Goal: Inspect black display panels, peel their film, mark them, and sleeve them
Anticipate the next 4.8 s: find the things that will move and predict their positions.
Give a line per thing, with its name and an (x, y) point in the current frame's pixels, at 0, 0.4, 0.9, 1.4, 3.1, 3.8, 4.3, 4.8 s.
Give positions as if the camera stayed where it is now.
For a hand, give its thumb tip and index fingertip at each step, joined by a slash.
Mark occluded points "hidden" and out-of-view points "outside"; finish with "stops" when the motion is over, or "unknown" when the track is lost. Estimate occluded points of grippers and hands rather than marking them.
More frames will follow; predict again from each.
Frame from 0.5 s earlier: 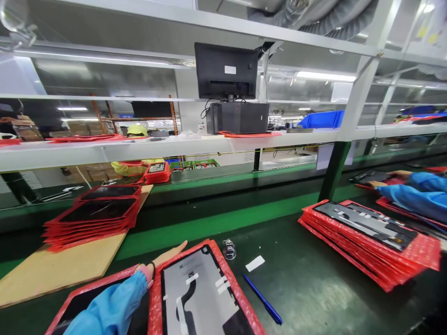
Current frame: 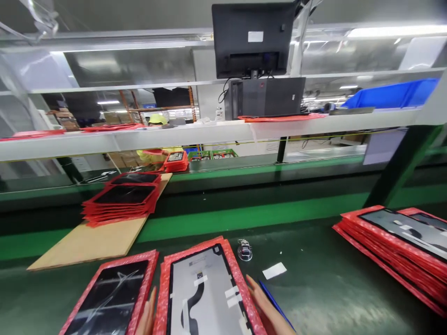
black display panel with silver back: (206, 298) (208, 299) (210, 302) (206, 305) (180, 255) (187, 258) (192, 254) (184, 252)
blue pen: (275, 303) (275, 303) (275, 303) hidden hidden (259, 266) (266, 270) (297, 265)

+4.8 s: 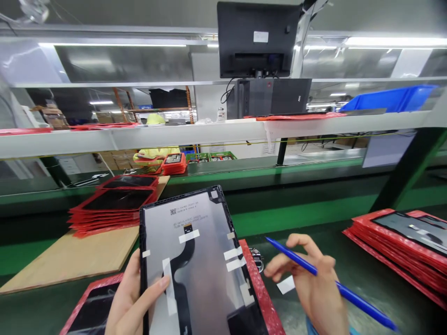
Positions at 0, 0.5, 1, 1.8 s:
black display panel with silver back: (197, 272) (205, 286) (207, 285) (190, 270)
blue pen: (328, 282) outside outside (303, 289)
left hand: (174, 262)/(153, 237) (183, 262)/(170, 236) (185, 261)/(174, 237) (164, 269)/(161, 251)
right hand: (320, 253)/(285, 249) (250, 312)/outside (261, 304)/outside (284, 254)/(257, 245)

